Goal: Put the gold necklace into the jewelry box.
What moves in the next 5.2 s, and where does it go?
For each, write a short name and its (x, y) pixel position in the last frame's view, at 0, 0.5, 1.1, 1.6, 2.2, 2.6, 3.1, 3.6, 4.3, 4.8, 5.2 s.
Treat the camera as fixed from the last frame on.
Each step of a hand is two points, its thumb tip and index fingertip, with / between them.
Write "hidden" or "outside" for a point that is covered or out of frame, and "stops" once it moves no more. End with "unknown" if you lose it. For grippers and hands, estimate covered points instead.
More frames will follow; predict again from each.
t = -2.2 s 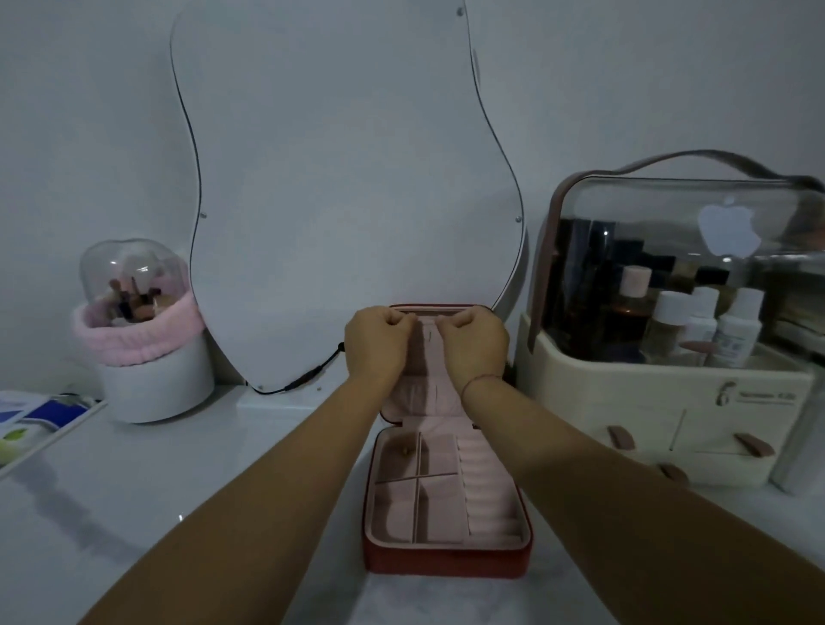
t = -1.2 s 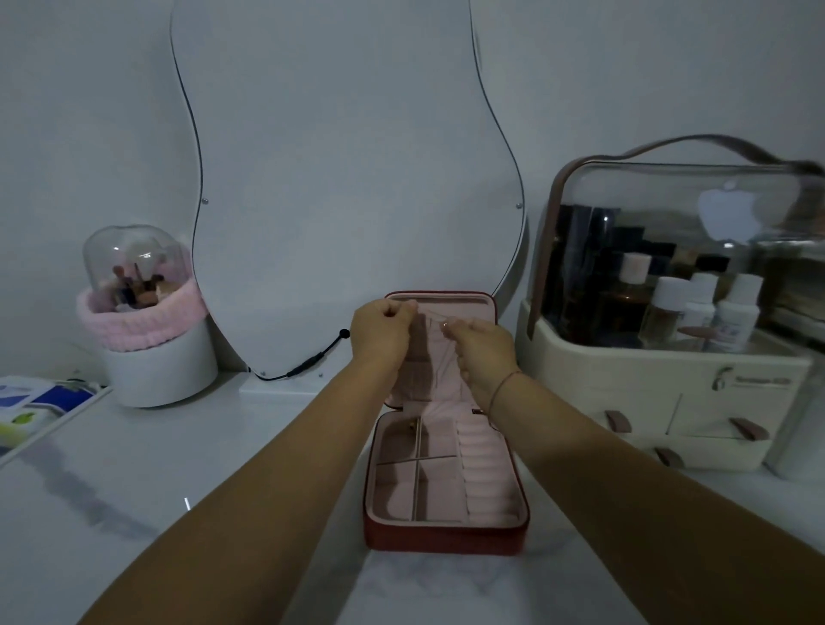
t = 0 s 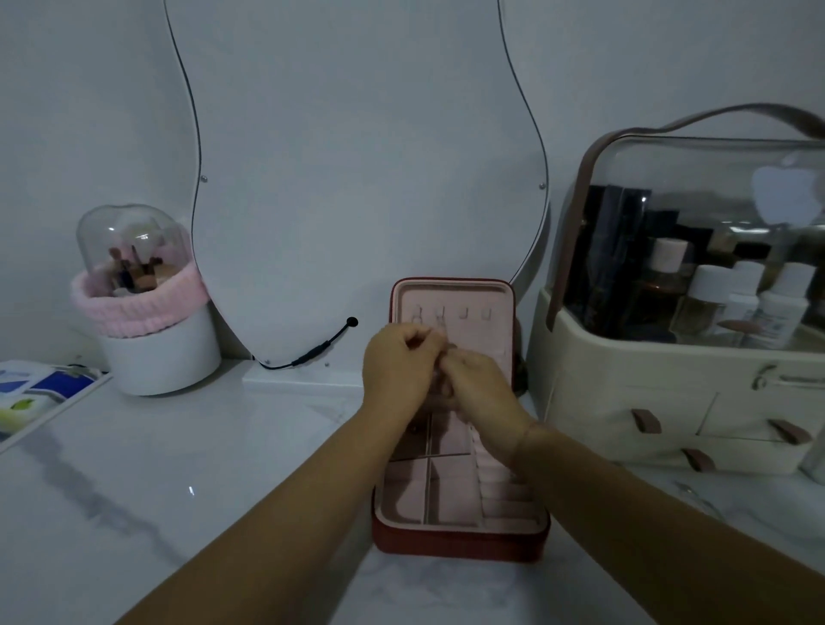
thin gold necklace: (440, 331) (439, 350) (437, 338) (437, 327) stops
thin gold necklace: hidden hidden hidden (731, 612) (725, 609) outside outside outside (602, 462) (516, 339) (477, 357)
left hand: (438, 327)/(446, 342) (416, 339)/(418, 360) (416, 330)/(422, 352) (497, 402)/(514, 441) (561, 500)/(528, 511) (559, 488)/(524, 507) (663, 471)/(685, 494) (618, 399)/(637, 405) (561, 296)/(573, 301) (498, 209)/(502, 233) (458, 256)/(466, 272)
right hand: (438, 352)/(431, 375) (453, 370)/(446, 399) (474, 323)/(454, 324) (669, 508)/(680, 518) (667, 510)/(679, 512) (674, 493)/(683, 520) (687, 523)/(666, 503) (638, 472)/(606, 466) (603, 311)/(591, 318) (526, 235)/(511, 243) (501, 270)/(493, 275)

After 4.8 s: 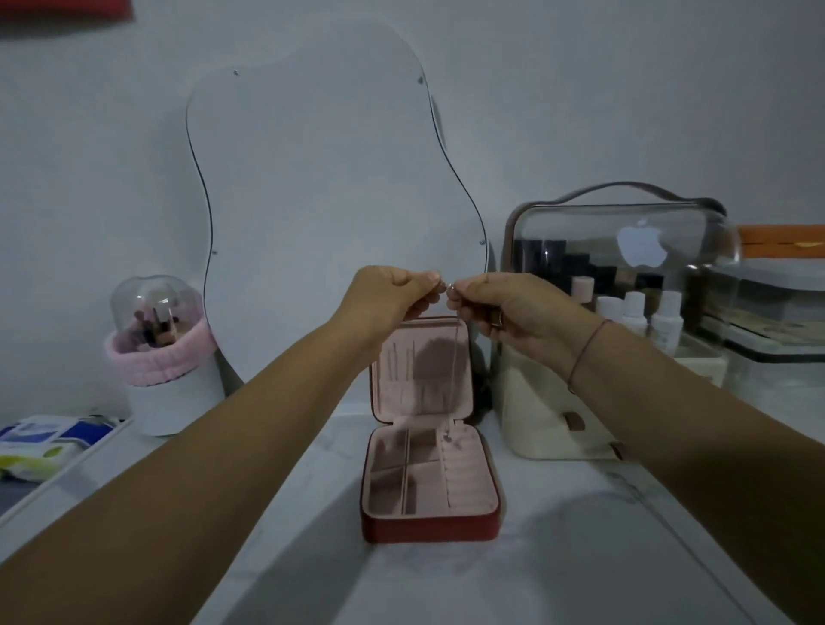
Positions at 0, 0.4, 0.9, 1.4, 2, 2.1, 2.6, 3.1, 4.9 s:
thin gold necklace: (450, 361) (433, 378) (424, 387) (432, 393) (426, 384) (425, 386) (430, 364) (431, 370) (431, 357)
thin necklace with pendant: (677, 539) hidden hidden hidden hidden hidden hidden hidden (723, 584)
left hand: (436, 269)/(442, 285) (416, 301)/(422, 314) (420, 311)/(420, 320) (420, 330)/(419, 340) (423, 362)/(428, 368) (420, 362)/(425, 376) (407, 356)/(419, 390) (403, 351)/(417, 387) (472, 411)/(490, 457)
right hand: (458, 286)/(447, 293) (449, 310)/(442, 314) (433, 320)/(435, 327) (436, 326)/(440, 334) (423, 390)/(421, 398) (415, 406)/(413, 417) (447, 335)/(434, 347) (454, 370)/(441, 358) (641, 469)/(664, 498)

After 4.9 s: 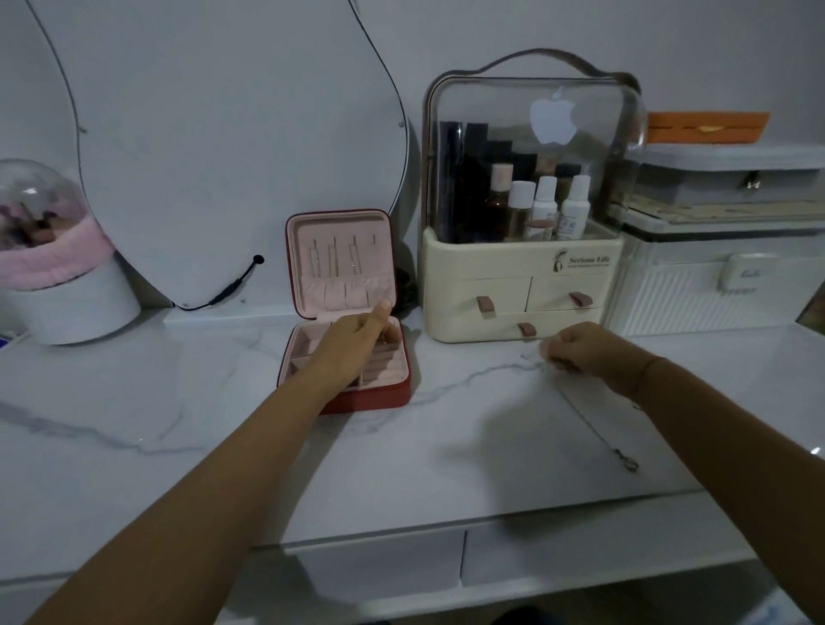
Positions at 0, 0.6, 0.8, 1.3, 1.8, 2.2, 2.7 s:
thin necklace with pendant: (583, 415) (454, 311) (403, 270) (366, 270) (368, 284) (363, 263) (361, 271)
left hand: (386, 296)/(405, 338) (453, 174)/(464, 218) (390, 166)/(397, 196) (354, 210)/(355, 220) (358, 232)/(357, 246) (354, 251)/(364, 255) (337, 248)/(349, 280)
right hand: (542, 344)/(556, 364) (443, 179)/(433, 186) (398, 176)/(397, 191) (370, 211)/(375, 221) (383, 224)/(391, 234) (349, 270)/(342, 287) (376, 248)/(362, 260)

